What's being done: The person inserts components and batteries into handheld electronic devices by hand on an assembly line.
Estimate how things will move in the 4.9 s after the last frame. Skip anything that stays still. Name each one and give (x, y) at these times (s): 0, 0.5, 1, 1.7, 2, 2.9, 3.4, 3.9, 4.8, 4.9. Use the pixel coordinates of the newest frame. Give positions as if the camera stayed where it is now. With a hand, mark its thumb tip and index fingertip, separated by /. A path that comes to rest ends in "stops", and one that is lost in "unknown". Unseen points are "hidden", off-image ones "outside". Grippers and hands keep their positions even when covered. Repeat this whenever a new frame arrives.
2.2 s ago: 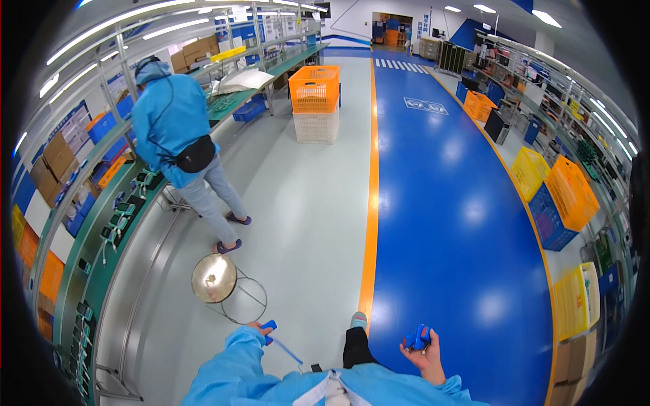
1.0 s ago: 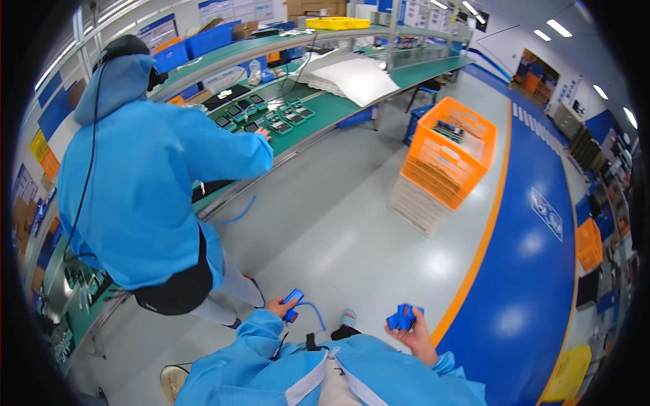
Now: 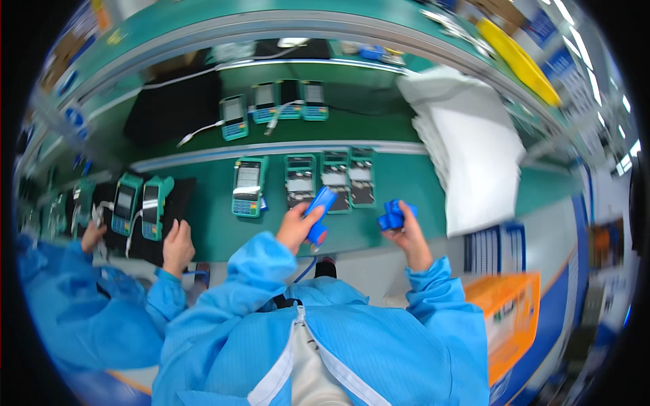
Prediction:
blue battery pack: (394, 212) (378, 131) (373, 124) (365, 109) (362, 166) (357, 208) (378, 211) (376, 199) (369, 192) (369, 194)
blue battery pack: (316, 233) (345, 143) (341, 141) (334, 137) stops
blue battery pack: (322, 202) (335, 123) (335, 118) (329, 122) stops
pair of blue battery packs: (388, 221) (379, 137) stops
left hand: (324, 208)/(322, 209) (335, 129)/(325, 129) (341, 134)/(332, 118) (293, 187)/(289, 175) (324, 167)/(324, 158) (354, 204)/(351, 211) (356, 195)/(357, 204) (357, 215)/(357, 203) stops
right hand: (404, 202)/(396, 205) (372, 127)/(375, 133) (372, 140)/(380, 132) (369, 108)/(368, 108) (359, 162)/(357, 162) (359, 216)/(358, 215) (364, 204)/(362, 211) (366, 195)/(366, 197) (362, 191)/(365, 191) (363, 190)/(366, 190)

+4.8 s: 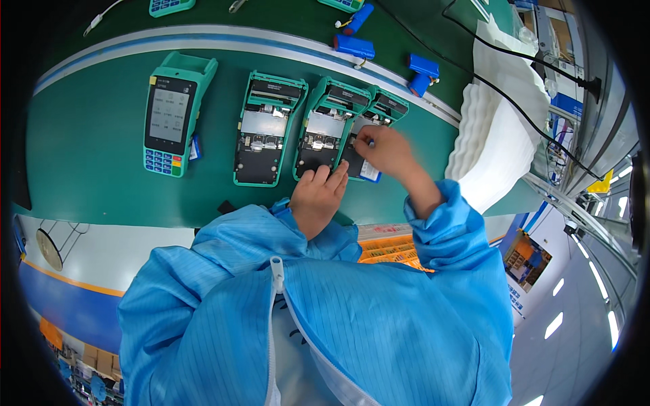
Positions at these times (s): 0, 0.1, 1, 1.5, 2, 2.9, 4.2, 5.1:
blue battery pack: (371, 170) (369, 171) (370, 155) stops
blue battery pack: (353, 47) (353, 47) (353, 45) (387, 136) (356, 211) (335, 166) (325, 158) (325, 158)
blue battery pack: (359, 18) (359, 18) (359, 18) (359, 18) (359, 18) (359, 18) (370, 117) (284, 224)
left hand: (335, 189)/(344, 174) (336, 189)/(345, 174) (328, 198)/(347, 179) (337, 155)/(340, 132) (326, 187)/(325, 184) (295, 204)/(307, 179) (278, 191)/(279, 167) (249, 210)/(258, 212)
right hand: (358, 147)/(360, 144) (358, 145)/(361, 144) (370, 66)/(359, 60) (396, 126)/(390, 115) (334, 200)/(333, 191) (319, 140)/(327, 138) (358, 99)/(357, 100) (271, 225)/(270, 219)

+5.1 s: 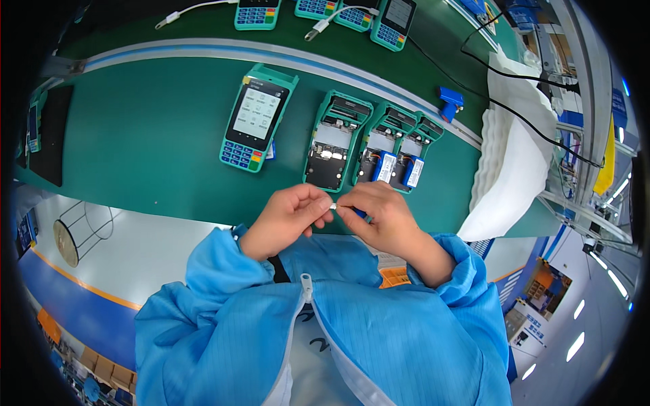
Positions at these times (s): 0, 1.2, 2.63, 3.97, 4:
green payment terminal: (256, 118) (256, 118) (228, 138) (234, 135) (233, 136)
blue battery pack: (357, 212) (343, 169) hidden hidden hidden
left hand: (327, 200)/(331, 205) (313, 201)/(320, 185) (225, 169)/(218, 136) (238, 178)/(206, 136) (238, 178)/(205, 136)
right hand: (344, 214)/(344, 208) (327, 149)/(333, 153) (228, 157)/(233, 156) (233, 156)/(242, 155) (231, 155)/(240, 153)

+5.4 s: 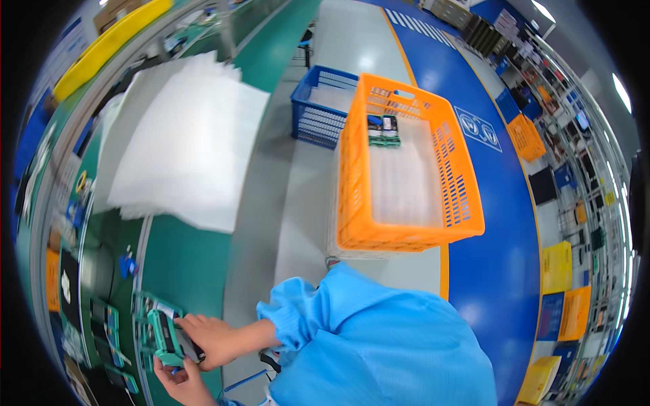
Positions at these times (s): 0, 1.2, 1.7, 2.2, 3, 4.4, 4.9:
green payment terminal: (173, 340) (402, 128) hidden hidden hidden hidden hidden
green payment terminal: (162, 366) (162, 366) (162, 366) (162, 366) (177, 389) stops
green payment terminal: (155, 338) (155, 338) (155, 338) (155, 338) (155, 338) (167, 330) (165, 346)
green payment terminal: (151, 312) (151, 312) (151, 312) (151, 312) (151, 312) (152, 308) (145, 337)
blue battery pack: hidden hidden (166, 342) (166, 342) (166, 342) (174, 334) (174, 355)
left hand: (184, 360)/(163, 355) (366, 212)/(355, 199) (316, 223)/(293, 214) (204, 362)/(180, 377) (194, 399)/(188, 384) (196, 382)/(179, 396) (197, 382)/(179, 397)
right hand: (206, 368)/(180, 319) (400, 135)/(400, 125) (362, 100)/(359, 94) (184, 314)/(178, 308) (182, 376)/(183, 373) (164, 316)/(164, 304) (162, 333)/(164, 329)

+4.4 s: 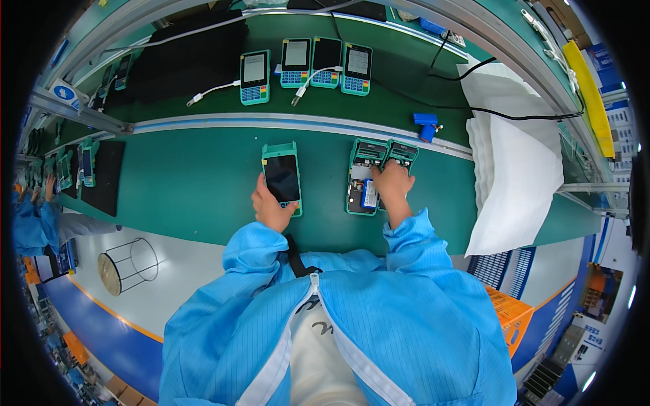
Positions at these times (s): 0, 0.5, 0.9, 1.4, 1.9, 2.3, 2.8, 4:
green payment terminal: (365, 177) (362, 188) (372, 187) (354, 189) (346, 185) (376, 178) (392, 175) (391, 175)
green payment terminal: (397, 167) (367, 157) (335, 176) (314, 171) stops
blue battery pack: (369, 194) (360, 207) (362, 206) (365, 204) hidden hidden hidden hidden
right hand: (374, 169)/(387, 169) (368, 177)/(369, 176) (364, 181)/(354, 175) (362, 172)/(352, 171) (328, 226)/(345, 184) (378, 206)/(378, 186) (400, 196)/(402, 187) (399, 199)/(409, 177)

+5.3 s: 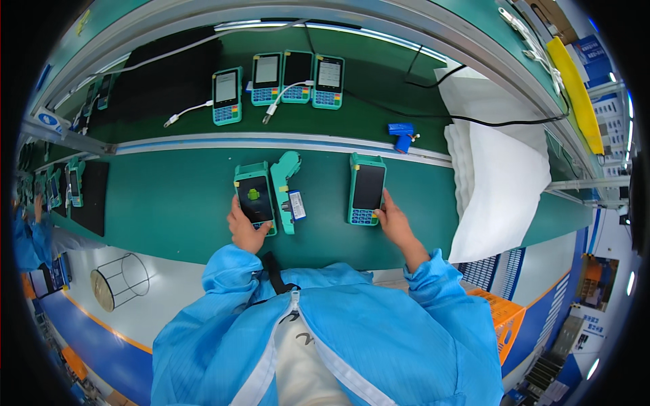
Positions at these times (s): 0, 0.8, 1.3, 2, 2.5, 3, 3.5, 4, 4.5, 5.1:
green payment terminal: (284, 191) (284, 191) (300, 187) (307, 188) (310, 192) (310, 190) (310, 191) (311, 191) (315, 191) (318, 194)
left hand: (267, 225)/(235, 197) (268, 225)/(234, 197) (316, 225)/(302, 195) (319, 208)/(290, 174) (307, 217)/(322, 182) (308, 217)/(327, 180) (310, 203)/(328, 183) (309, 208)/(330, 180) (306, 216)/(329, 179) (305, 215)/(326, 177)

